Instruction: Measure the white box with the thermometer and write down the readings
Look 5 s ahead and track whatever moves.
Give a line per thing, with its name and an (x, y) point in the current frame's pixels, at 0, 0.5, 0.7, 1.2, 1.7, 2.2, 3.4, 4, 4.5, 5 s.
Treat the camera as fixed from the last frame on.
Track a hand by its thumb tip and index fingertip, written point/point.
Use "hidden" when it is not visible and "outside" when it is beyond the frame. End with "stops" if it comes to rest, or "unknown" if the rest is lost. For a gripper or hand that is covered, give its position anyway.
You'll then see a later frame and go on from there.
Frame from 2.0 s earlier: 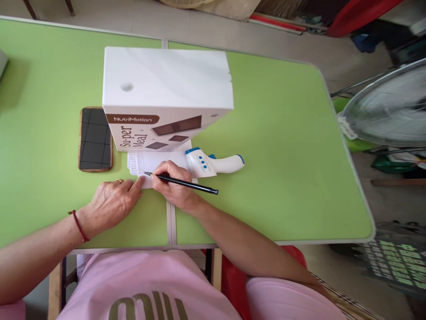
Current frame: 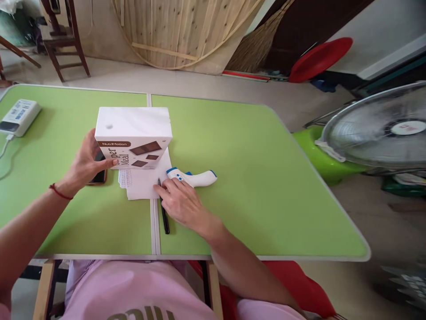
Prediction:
white Super Meal box: (133, 139) (133, 144) (134, 152) (137, 152) (139, 151) (139, 152) (138, 152) (138, 152) (140, 155) (135, 135)
white and blue infrared thermometer: (191, 179) (191, 179) (191, 179) (188, 181) (153, 195) (151, 193) (149, 195) (188, 187) (185, 174) (181, 171)
left hand: (122, 160)/(111, 138) (121, 153)/(119, 148) (121, 156)/(120, 153) (131, 166)/(124, 153) (132, 166)/(125, 155) (132, 167)/(125, 156) (133, 167)/(125, 157) (132, 167)/(124, 155) (129, 168)/(123, 156) (129, 162)/(118, 150)
right hand: (163, 193)/(155, 190) (160, 193)/(158, 196) (160, 193)/(160, 196) (202, 184)/(188, 174) (144, 207)/(148, 208) (142, 203)/(143, 202) (141, 205)/(143, 207) (189, 200)/(176, 180) (191, 181)/(178, 166) (189, 185)/(179, 164)

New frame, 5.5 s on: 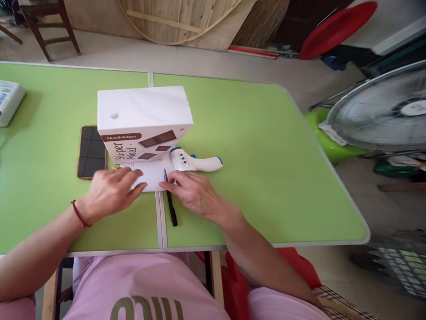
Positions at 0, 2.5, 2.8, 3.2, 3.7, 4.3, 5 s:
black pen: (170, 199) (169, 190) (169, 190) (169, 190) (169, 190) (173, 188) (174, 189)
left hand: (141, 182)/(139, 179) (127, 204)/(133, 205) (128, 204)/(134, 208) (126, 205)/(133, 202) (126, 203)/(135, 197) (125, 204)/(137, 194) (125, 203)/(138, 192)
right hand: (172, 184)/(159, 188) (143, 184)/(146, 188) (142, 185)/(146, 190) (143, 184)/(147, 188) (143, 184)/(147, 188) (147, 182)/(149, 186) (147, 183)/(150, 186)

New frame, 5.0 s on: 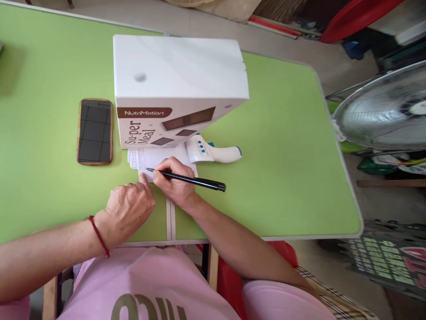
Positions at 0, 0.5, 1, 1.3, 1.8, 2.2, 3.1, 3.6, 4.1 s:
white Super Meal box: (177, 93) (177, 93) (177, 93) (177, 93) (177, 93) (177, 93) (155, 103) (156, 122) (162, 126)
white and blue infrared thermometer: (211, 152) (211, 152) (211, 152) (211, 152) (211, 152) (211, 152) (198, 146) (224, 135) (185, 186)
black pen: (187, 179) (185, 179) (184, 178) (187, 178) (203, 206) (191, 181) (192, 187) stops
left hand: (129, 193)/(142, 179) (128, 193)/(141, 180) (128, 193)/(142, 180) (128, 193)/(141, 181) (126, 192)/(141, 177) (131, 165)/(121, 172) (133, 137)/(116, 107) (150, 158)/(130, 110) (150, 166)/(139, 113)
right hand: (155, 171)/(158, 175) (154, 171)/(157, 176) (153, 171)/(157, 175) (154, 171)/(157, 174) (183, 169)/(166, 166) (187, 159)/(171, 153) (204, 155)/(195, 134) (205, 154)/(214, 137) (172, 195)/(168, 190)

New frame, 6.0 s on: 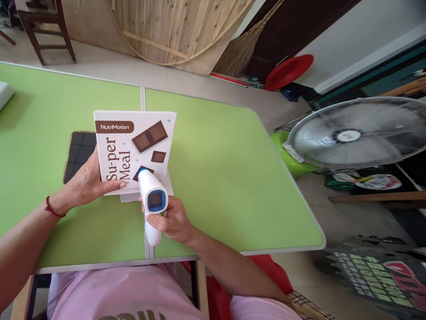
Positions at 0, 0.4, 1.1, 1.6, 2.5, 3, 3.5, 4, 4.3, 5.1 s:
white Super Meal box: (134, 152) (135, 153) (135, 154) (133, 135) (143, 134) stops
white and blue infrared thermometer: (153, 202) (197, 178) (176, 174) (173, 173) (180, 172) stops
black pen: (156, 202) (156, 202) (156, 202) (156, 202) (159, 199) (140, 223) (149, 187) (146, 191) stops
left hand: (129, 184)/(124, 159) (129, 185)/(123, 152) (124, 183)/(112, 155) (116, 166)/(108, 147) (123, 209)/(130, 198) (120, 213)/(127, 201) stops
right hand: (142, 217)/(148, 217) (184, 194)/(182, 189) (184, 182)/(173, 166) (183, 182)/(172, 167) (160, 192)/(150, 184) (148, 218)/(143, 209) (136, 190)/(137, 189) (135, 191)/(138, 196) stops

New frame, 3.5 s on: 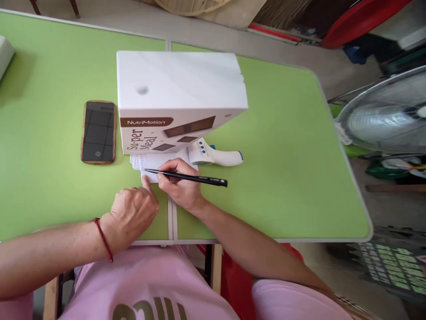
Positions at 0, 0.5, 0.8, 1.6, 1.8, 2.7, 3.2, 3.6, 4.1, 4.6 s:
right hand: (156, 175)/(158, 174) (155, 176)/(160, 182) (154, 176)/(159, 182) (156, 175)/(161, 181) (156, 176)/(161, 183) (159, 175)/(163, 181) stops

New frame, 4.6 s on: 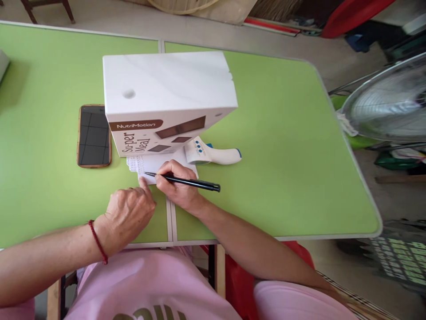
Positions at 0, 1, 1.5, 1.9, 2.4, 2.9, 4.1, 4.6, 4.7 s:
white Super Meal box: (166, 106) (166, 106) (166, 106) (154, 118) (149, 116) (153, 125) (158, 125) stops
white and blue infrared thermometer: (210, 154) (210, 154) (210, 154) (210, 154) (194, 154) (203, 179) (176, 184) stops
black pen: (183, 180) (197, 201) (190, 185) (151, 187) stops
left hand: (133, 200)/(141, 185) (136, 197)/(140, 184) (123, 178)/(121, 154) (139, 154)/(122, 125) (138, 149)/(119, 126) (147, 160)/(129, 129) (144, 160)/(136, 140) stops
right hand: (157, 176)/(161, 181) (172, 179)/(161, 183) (187, 165)/(169, 156) (195, 165)/(175, 155) (207, 164)/(196, 149) (185, 198)/(187, 185) (163, 197)/(171, 197) (161, 197)/(168, 196) (161, 197)/(168, 196)

